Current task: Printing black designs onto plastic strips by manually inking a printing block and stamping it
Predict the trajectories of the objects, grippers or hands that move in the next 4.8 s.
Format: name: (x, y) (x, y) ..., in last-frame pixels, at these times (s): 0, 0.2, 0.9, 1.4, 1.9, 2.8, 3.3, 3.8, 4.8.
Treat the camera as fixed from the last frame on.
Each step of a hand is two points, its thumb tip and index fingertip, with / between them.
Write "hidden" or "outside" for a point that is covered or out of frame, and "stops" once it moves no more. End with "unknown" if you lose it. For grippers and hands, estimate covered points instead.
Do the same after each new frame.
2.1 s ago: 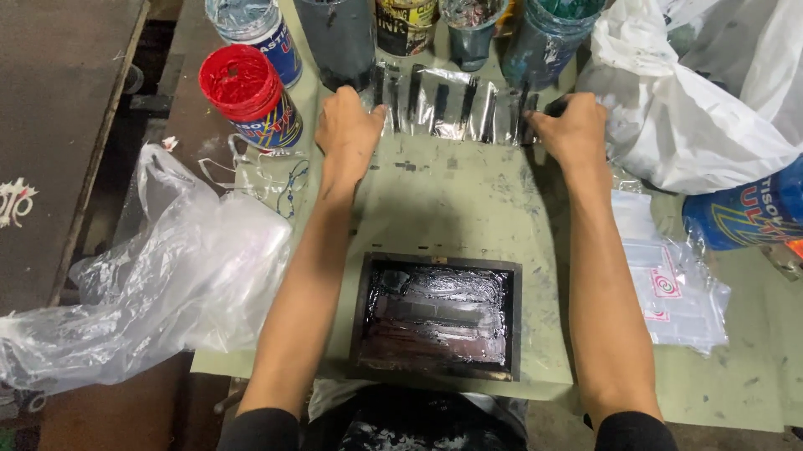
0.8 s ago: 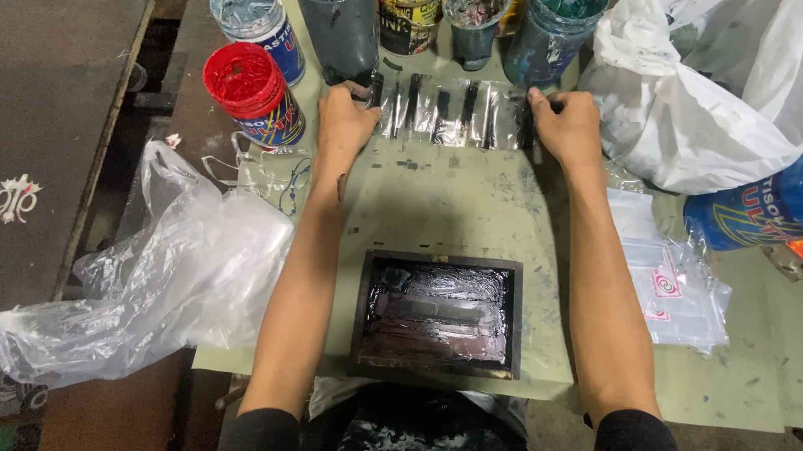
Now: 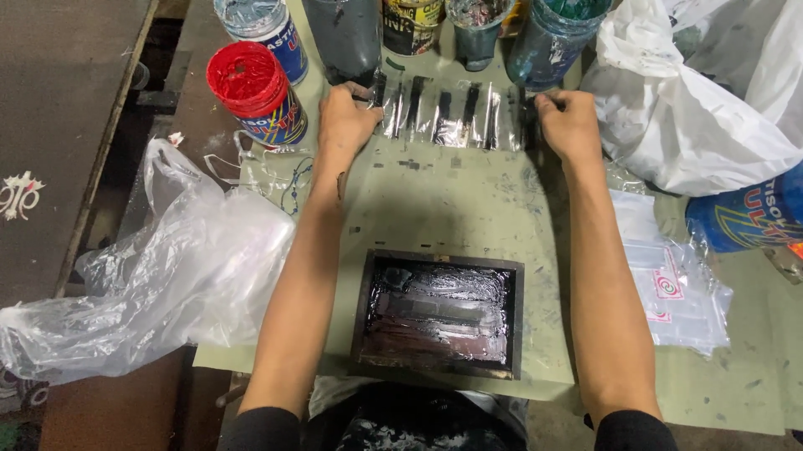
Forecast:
clear plastic strip with black printed bars: (452, 113) (452, 114) (452, 116) (458, 119) (460, 118) (467, 124) stops
blank clear plastic strip: hidden hidden hidden hidden hidden (643, 192) (644, 195) (642, 190) (736, 157)
left hand: (380, 110)/(366, 95) (381, 111)/(367, 96) (376, 114)/(360, 96) (374, 120)/(360, 96) (362, 114)/(347, 104) (647, 242)/(662, 217) (634, 240)/(665, 211) (621, 225)/(649, 198) (722, 121)/(763, 92)
right hand: (544, 97)/(538, 99) (521, 114)/(531, 103) (553, 115)/(552, 119) (562, 107)/(575, 97) (580, 84)/(578, 76) (802, 237)/(789, 213) (795, 232)/(782, 207) (785, 223)/(775, 201) (764, 208)/(750, 190)

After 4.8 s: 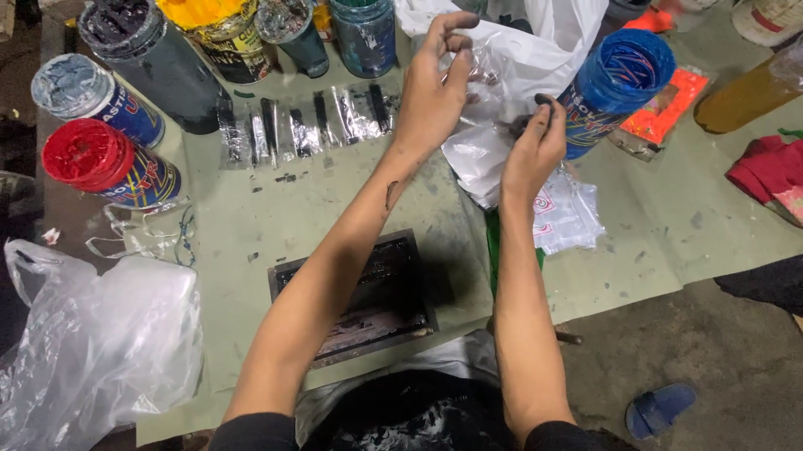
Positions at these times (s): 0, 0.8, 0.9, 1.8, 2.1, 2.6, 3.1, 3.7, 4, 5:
blank clear plastic strip: (487, 78) (458, 42) (448, 34) (326, 116) (306, 137) (345, 145) (319, 188) (316, 190) (311, 200) (315, 198)
left hand: (463, 53)/(476, 20) outside outside (265, 118)/(239, 86) (160, 111)/(187, 76) (294, 189)/(290, 97) (252, 190)/(234, 125) (253, 203)/(246, 152) (245, 201)/(231, 156) (281, 216)/(279, 178)
right hand: (548, 110)/(539, 99) (570, 111)/(550, 119) (565, 111)/(552, 95) (397, 18)/(391, 9) (368, 20)/outside outside (385, 65)/(382, 73) (378, 115)/(395, 111) (364, 111)/(362, 95) (349, 162)/(337, 150)

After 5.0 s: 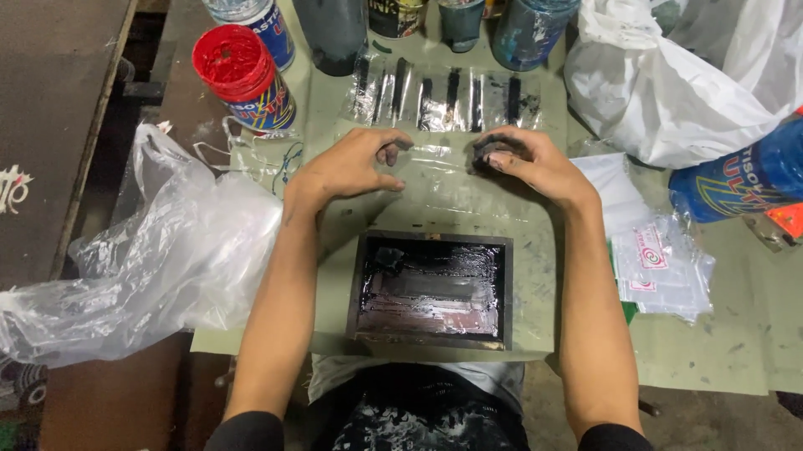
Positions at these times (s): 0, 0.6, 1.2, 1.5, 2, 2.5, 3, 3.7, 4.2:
blank clear plastic strip: (439, 179) (438, 179) (436, 180) (417, 186) (423, 186) (415, 184) (406, 182) (416, 190) (411, 189)
left hand: (402, 186)/(409, 147) (389, 175)/(398, 139) (402, 168)/(405, 141) (411, 95)/(411, 76) (379, 153)/(373, 149) (383, 147)/(377, 142) (367, 161)/(360, 146) (367, 178)/(360, 148) (366, 175)/(358, 151)
right hand: (490, 155)/(478, 138) (492, 155)/(484, 136) (504, 138)/(499, 125) (432, 194)/(428, 186) (468, 172)/(459, 164) (431, 221)/(412, 212) (427, 234)/(413, 216) (458, 200)/(448, 194) (438, 218)/(418, 207)

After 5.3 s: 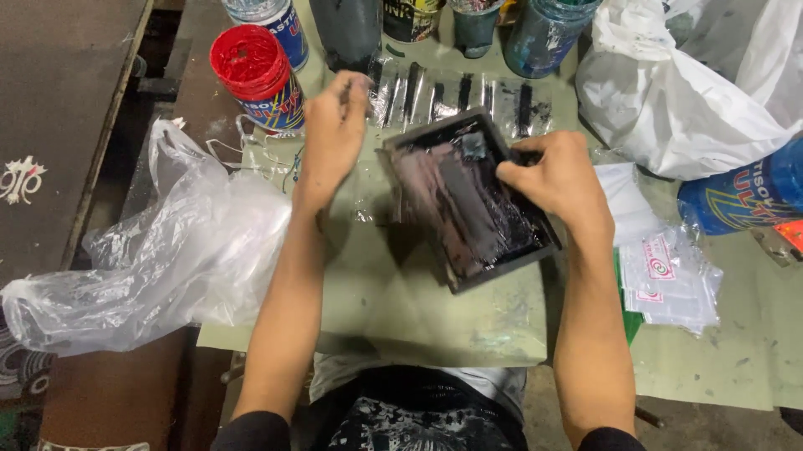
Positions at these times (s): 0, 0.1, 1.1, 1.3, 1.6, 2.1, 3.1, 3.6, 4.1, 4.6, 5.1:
blank clear plastic strip: (383, 195) (383, 195) (383, 195) (383, 195) (383, 195) (383, 195) (383, 195) (383, 195) (383, 195) (396, 213) (390, 215)
inky wooden screen printing frame: (469, 200) (470, 178) (466, 168) (466, 170) (462, 172) (461, 182) (457, 184) (449, 170) (373, 103) (376, 105) (364, 111)
small ink-stained blue squeegee: (473, 147) (483, 130) (499, 128) (498, 132) (500, 136) (487, 125) (496, 133) (503, 124) (476, 128) (459, 139) (445, 138)
left hand: (364, 80)/(377, 88) (384, 87)/(391, 91) (428, 136)/(416, 115) (431, 142)/(416, 121) (428, 139)/(413, 121) (440, 144)/(424, 133) (431, 141)/(415, 141) (418, 131)/(400, 139) (311, 77)/(314, 71) (317, 85)/(305, 69) (303, 90)/(297, 74)
right hand: (508, 169)/(526, 179) (511, 156)/(523, 141) (505, 130)/(511, 116) (501, 139)/(507, 125) (492, 143)/(497, 134) (492, 128)/(494, 131) (502, 129)/(506, 119) (510, 122)/(513, 111) (483, 127)/(481, 118) (456, 144)/(454, 138) (438, 148)/(437, 136)

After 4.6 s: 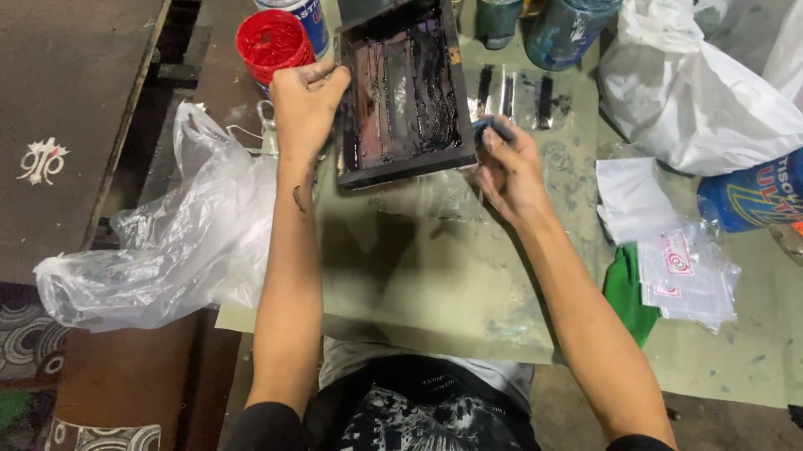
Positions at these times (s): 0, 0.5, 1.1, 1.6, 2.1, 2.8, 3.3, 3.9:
inky wooden screen printing frame: (403, 93) (392, 99) (390, 168) (384, 171) (382, 170) (380, 172) (380, 174) (376, 178)
small ink-stained blue squeegee: (486, 128) (473, 127) (454, 95) (441, 99) (434, 104) (413, 119) (408, 127) (383, 125)
left hand: (345, 71)/(332, 56) (332, 76)/(325, 61) (349, 134)/(342, 124) (345, 144)/(335, 131) (346, 146)/(335, 131) (343, 111)/(325, 103) (341, 121)/(334, 104) (338, 116)/(334, 95)
right hand: (482, 134)/(479, 128) (465, 136)/(463, 125) (460, 99)/(464, 88) (443, 100)/(443, 91) (435, 104)/(436, 92) (416, 120)/(415, 110) (412, 129)/(411, 122) (386, 134)/(385, 130)

